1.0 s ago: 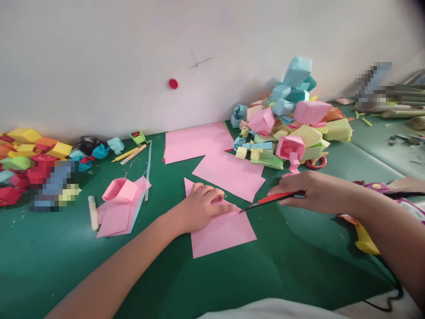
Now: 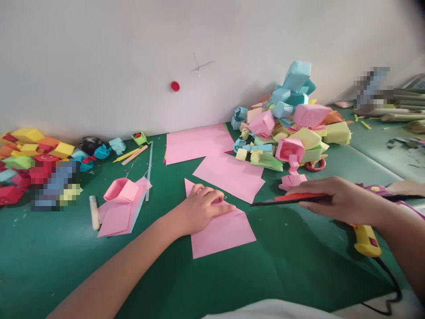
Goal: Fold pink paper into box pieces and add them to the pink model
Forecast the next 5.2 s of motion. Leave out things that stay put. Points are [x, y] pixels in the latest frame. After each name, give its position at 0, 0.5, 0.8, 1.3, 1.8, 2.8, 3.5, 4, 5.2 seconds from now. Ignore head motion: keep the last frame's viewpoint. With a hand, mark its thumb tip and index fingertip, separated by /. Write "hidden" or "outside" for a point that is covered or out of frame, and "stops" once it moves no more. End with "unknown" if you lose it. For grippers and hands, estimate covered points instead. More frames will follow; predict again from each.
red and black utility knife: [273, 182] [265, 168] [232, 181] stops
pink square paper sheet: [209, 206] [202, 213] [197, 216] [198, 215] [209, 230] stops
pink rectangular paper strip: [223, 236] [220, 237] [219, 236] [258, 229] [266, 220] [248, 235] [93, 249] [97, 241] [107, 225]
small open pink paper box: [121, 191] [121, 191] [121, 191] [121, 191] [121, 191] [121, 191] [121, 191] [109, 189] [116, 200]
left hand: [217, 206]/[232, 209] [209, 212]/[222, 206] [207, 214]/[218, 204] [204, 210]/[217, 201] [180, 231]/[189, 194] [199, 253]/[210, 216] [77, 262]/[73, 267] [82, 264]/[73, 273] [146, 248]/[149, 229]

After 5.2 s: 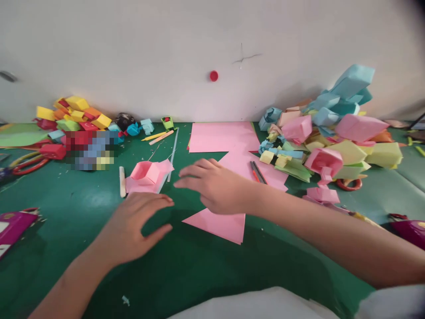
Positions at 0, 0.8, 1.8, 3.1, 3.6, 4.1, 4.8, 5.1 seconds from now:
pink square paper sheet: [222, 223] [232, 218] [224, 214] [230, 213] [233, 209] stops
left hand: [166, 220]/[171, 204] [209, 210]/[215, 189] [209, 252]/[221, 217] [219, 228]/[224, 217] [218, 223]/[226, 214] [217, 224]/[226, 220] [222, 224]/[228, 225] [221, 224]/[230, 221]
right hand: [204, 190]/[177, 186] [253, 226]/[251, 206] [246, 247]/[231, 223] [245, 223]/[238, 212] [246, 219]/[241, 203] [248, 217]/[243, 205] [246, 218]/[238, 198] [244, 218]/[236, 201]

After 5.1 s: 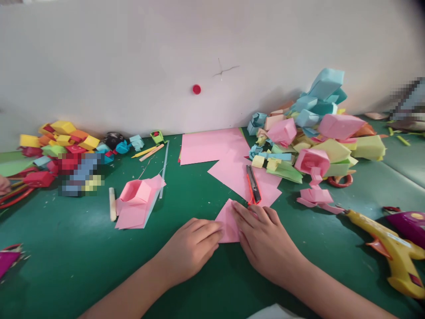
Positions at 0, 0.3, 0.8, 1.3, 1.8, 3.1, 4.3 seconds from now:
left hand: [216, 241]/[226, 236] [216, 242]/[230, 237] [213, 237]/[226, 232] [210, 234]/[221, 233] [215, 242]/[227, 239] [230, 283]/[232, 241] [229, 275]/[231, 241]
right hand: [240, 231]/[231, 213] [238, 228]/[234, 218] [238, 227]/[233, 213] [238, 226]/[233, 211] [238, 225]/[232, 208] [235, 227]/[231, 207] [232, 248]/[228, 226]

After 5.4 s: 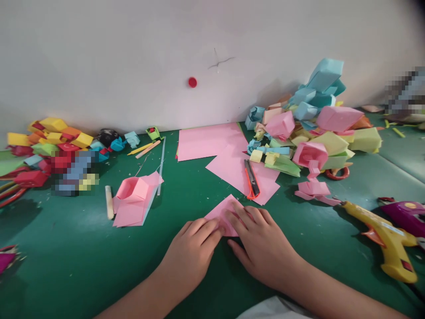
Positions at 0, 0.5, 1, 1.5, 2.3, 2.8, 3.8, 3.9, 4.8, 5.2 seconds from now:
pink square paper sheet: [226, 218] [225, 218] [225, 220] [231, 216] [242, 226] [242, 226] [223, 224] [222, 221] [236, 205] [223, 220]
left hand: [213, 240]/[224, 233] [214, 240]/[222, 236] [214, 239]/[222, 236] [217, 256]/[226, 238] [206, 267]/[215, 235] [199, 258]/[214, 235] [193, 229]/[202, 207] [192, 223]/[202, 208] [195, 212]/[194, 194] [196, 215]/[195, 222]
right hand: [230, 238]/[226, 216] [233, 233]/[225, 217] [232, 234]/[225, 217] [223, 273]/[223, 230] [272, 284]/[261, 240] [285, 288]/[275, 243] [255, 237]/[235, 215] [254, 231]/[234, 207] [256, 213]/[247, 216] [249, 221]/[246, 220]

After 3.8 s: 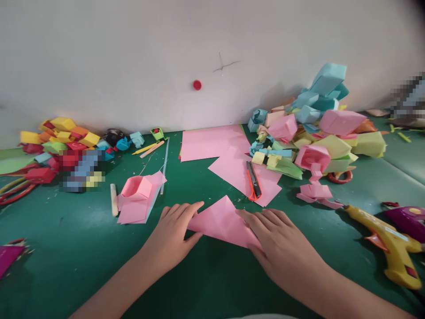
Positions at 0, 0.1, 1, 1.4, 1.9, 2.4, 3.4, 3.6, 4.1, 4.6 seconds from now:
pink square paper sheet: [224, 223] [223, 220] [237, 205] [225, 219] [224, 226] [226, 231] [226, 217] stops
left hand: [195, 228]/[204, 206] [194, 221]/[204, 208] [197, 211]/[196, 194] [198, 214]/[197, 220] [204, 212]/[200, 212] [199, 224]/[216, 220] [214, 232]/[225, 228] [212, 232]/[224, 227] [204, 226]/[219, 223] [206, 228]/[219, 224]
right hand: [256, 237]/[236, 215] [255, 232]/[235, 207] [257, 213]/[249, 216] [250, 221]/[247, 220] [245, 215]/[250, 225] [255, 213]/[238, 214] [255, 231]/[234, 228] [256, 232]/[235, 229] [250, 230]/[234, 231] [246, 229]/[236, 231]

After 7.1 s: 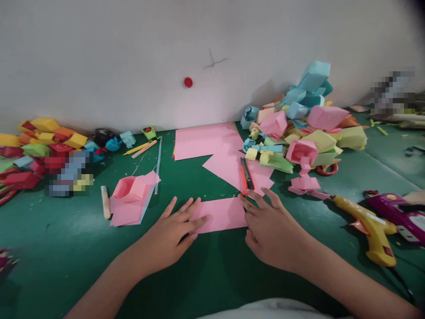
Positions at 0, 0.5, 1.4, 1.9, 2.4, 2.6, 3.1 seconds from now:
pink square paper sheet: [220, 214] [222, 215] [219, 212] [229, 223] [224, 222] [221, 226] [215, 219]
left hand: [195, 231]/[213, 217] [199, 232]/[214, 220] [195, 212]/[180, 179] [195, 222]/[196, 195] [196, 215]/[199, 218] [194, 216]/[201, 216] [185, 224]/[205, 210]
right hand: [247, 229]/[248, 224] [245, 217]/[248, 223] [243, 204]/[241, 209] [239, 211]/[254, 219] unknown

